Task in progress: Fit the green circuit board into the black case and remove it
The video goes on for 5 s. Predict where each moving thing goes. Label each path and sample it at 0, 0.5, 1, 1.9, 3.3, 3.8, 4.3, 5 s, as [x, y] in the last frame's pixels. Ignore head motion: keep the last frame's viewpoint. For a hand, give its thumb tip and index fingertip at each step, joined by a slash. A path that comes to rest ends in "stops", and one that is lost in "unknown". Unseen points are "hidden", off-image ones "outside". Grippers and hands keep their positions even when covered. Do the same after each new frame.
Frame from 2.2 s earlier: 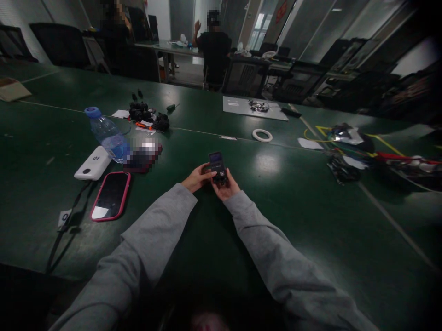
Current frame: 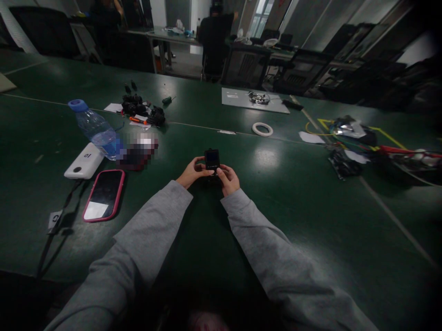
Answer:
black case: [213, 164] [212, 164] [213, 164] [211, 162] [206, 165] [205, 169] [207, 167] [211, 166]
green circuit board with small screen: [213, 164] [212, 164] [213, 164] [211, 162] [205, 165] [200, 166] [196, 166] [196, 167]
left hand: [211, 172]/[206, 159] [211, 171]/[206, 159] [211, 171]/[206, 159] [210, 168]/[206, 158] [196, 151]/[212, 155] [195, 154]/[212, 159] [189, 151]/[210, 159] [189, 152]/[202, 158]
right hand: [218, 170]/[219, 166] [218, 169]/[220, 166] [219, 169]/[219, 166] [211, 175]/[218, 166] [214, 167]/[212, 162] [199, 179]/[210, 164] [202, 177]/[214, 162] [208, 174]/[214, 158]

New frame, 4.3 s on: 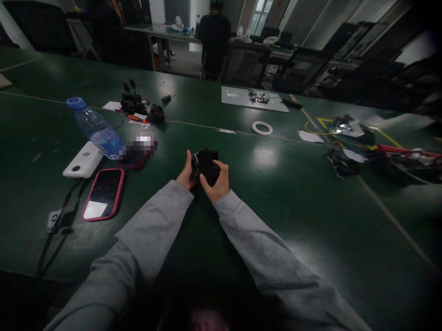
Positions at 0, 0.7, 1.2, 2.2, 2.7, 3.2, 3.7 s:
black case: [208, 166] [212, 165] [212, 165] [220, 169] [282, 183] [378, 205] [378, 205]
left hand: [190, 150]/[210, 158] [190, 151]/[203, 157] [190, 153]/[202, 155] [187, 152]/[199, 150] [186, 152]/[199, 151] [187, 152]/[201, 151] [189, 153]/[207, 155]
right hand: [203, 176]/[215, 161] [208, 173]/[214, 157] [207, 175]/[220, 157] [224, 177]/[230, 163] unknown

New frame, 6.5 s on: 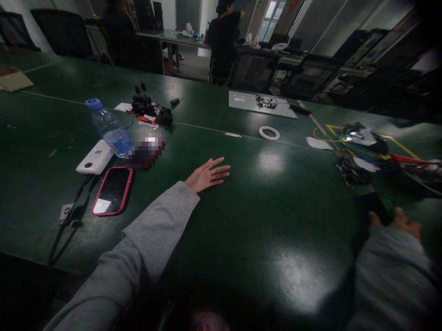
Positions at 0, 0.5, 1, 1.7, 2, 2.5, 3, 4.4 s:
black case: hidden [272, 176] [225, 169] [219, 167] stops
green circuit board with small screen: hidden [273, 178] [225, 169] [218, 167] [218, 168] [218, 168] [218, 168] hidden
left hand: [212, 159]/[224, 158] [213, 161]/[222, 160] [222, 173]/[217, 163] [215, 174]/[213, 162] [216, 175]/[212, 163] [216, 177]/[212, 164] [217, 176]/[215, 163] [203, 154]/[220, 157]

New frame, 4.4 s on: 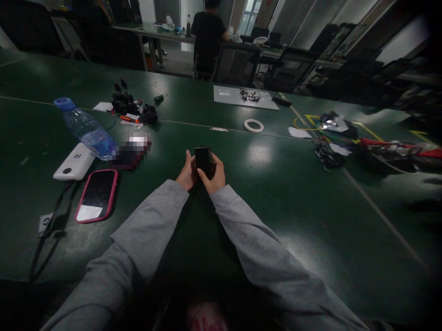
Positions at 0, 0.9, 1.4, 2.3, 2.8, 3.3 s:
black case: [204, 162] [202, 167] [210, 160] [206, 161] [207, 161] [214, 162]
left hand: [189, 150]/[207, 152] [190, 150]/[207, 155] [179, 148]/[198, 152] [183, 149]/[201, 151] [181, 149]/[198, 152] [177, 148]/[194, 148]
right hand: [198, 171]/[212, 155] [195, 177]/[203, 161] [210, 170]/[217, 156] [204, 172]/[207, 156] [204, 171]/[213, 154] [223, 163]/[220, 158]

